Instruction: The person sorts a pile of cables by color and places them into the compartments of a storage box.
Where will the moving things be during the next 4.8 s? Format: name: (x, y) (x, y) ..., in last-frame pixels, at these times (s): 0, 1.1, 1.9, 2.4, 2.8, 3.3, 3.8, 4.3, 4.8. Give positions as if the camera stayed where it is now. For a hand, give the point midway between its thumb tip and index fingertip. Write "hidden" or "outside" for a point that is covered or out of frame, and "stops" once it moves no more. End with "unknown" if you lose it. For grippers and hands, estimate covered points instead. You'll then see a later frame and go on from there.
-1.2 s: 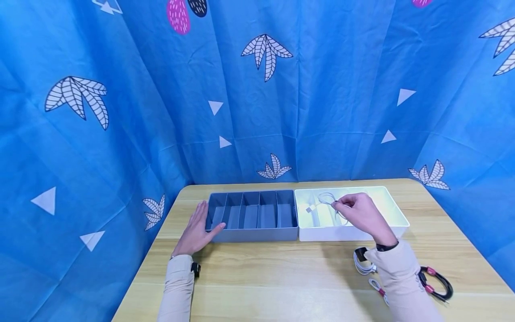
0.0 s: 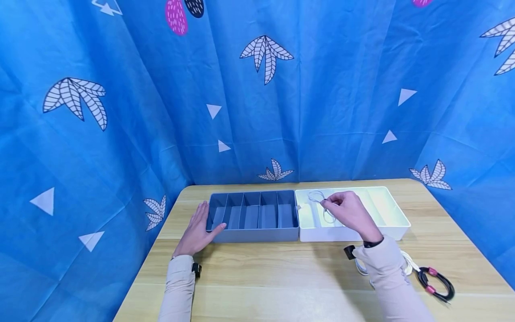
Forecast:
thin white USB cable in a figure-eight bundle: (321, 204) (306, 206) (300, 206) (297, 207) (295, 207) (293, 208) (291, 208) stops
right hand: (320, 205) (307, 207) (300, 209) (297, 209) (295, 209) (293, 210) (291, 210) stops

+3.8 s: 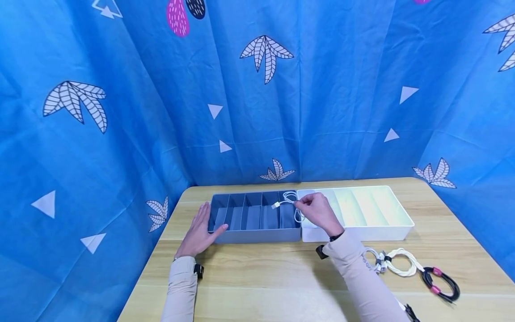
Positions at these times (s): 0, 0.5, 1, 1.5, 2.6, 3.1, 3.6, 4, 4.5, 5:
thin white USB cable in a figure-eight bundle: (294, 204) (293, 205) (291, 204) (291, 206) (287, 205) (285, 206) (286, 208) (287, 208) (291, 213) (291, 214)
right hand: (293, 206) (292, 206) (291, 207) (289, 208) (285, 208) (283, 209) (284, 211) (286, 210) (288, 205) (292, 202)

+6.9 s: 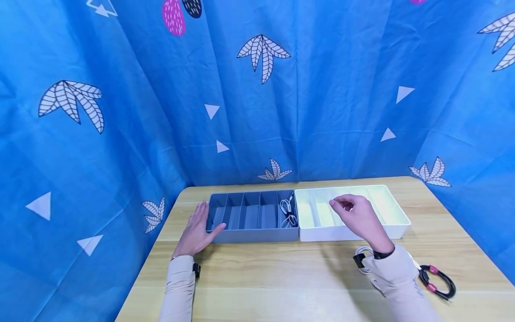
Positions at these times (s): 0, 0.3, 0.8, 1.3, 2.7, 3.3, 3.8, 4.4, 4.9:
right hand: (328, 203) (336, 205) (354, 211) (373, 217) (412, 234) (413, 243) (411, 247) (407, 253) (406, 256)

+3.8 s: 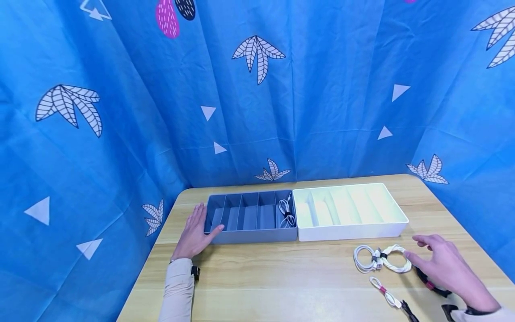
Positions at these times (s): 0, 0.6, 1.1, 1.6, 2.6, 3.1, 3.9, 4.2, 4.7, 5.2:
right hand: (408, 245) (405, 251) (404, 254) (402, 255) (398, 261) (396, 262) (397, 263) (398, 261) (401, 258) (398, 254)

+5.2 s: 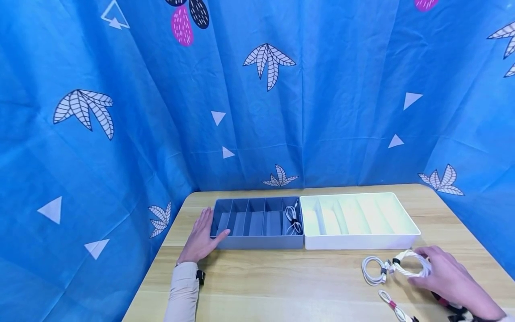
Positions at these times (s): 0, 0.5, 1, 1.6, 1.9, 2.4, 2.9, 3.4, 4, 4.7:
cream-white coiled cable with black strap: (410, 264) (405, 260) (401, 257) (397, 255) (394, 253) (389, 249) (381, 246) (374, 243) (367, 238) (357, 234)
right hand: (410, 267) (404, 263) (400, 259) (394, 257) (392, 255) (386, 252) (379, 249) (372, 247) (364, 242) (354, 238)

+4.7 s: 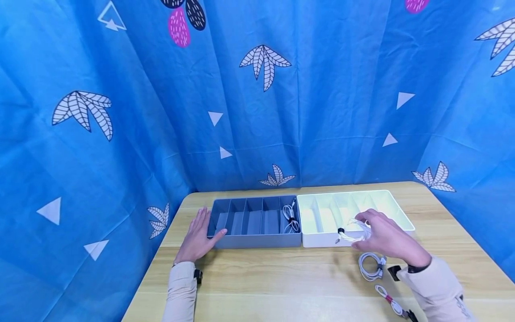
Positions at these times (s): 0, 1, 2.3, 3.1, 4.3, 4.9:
cream-white coiled cable with black strap: (354, 231) (337, 224) (324, 218) (317, 215) (302, 213) (296, 212)
right hand: (352, 235) (334, 227) (322, 222) (314, 218) (299, 216) (295, 216)

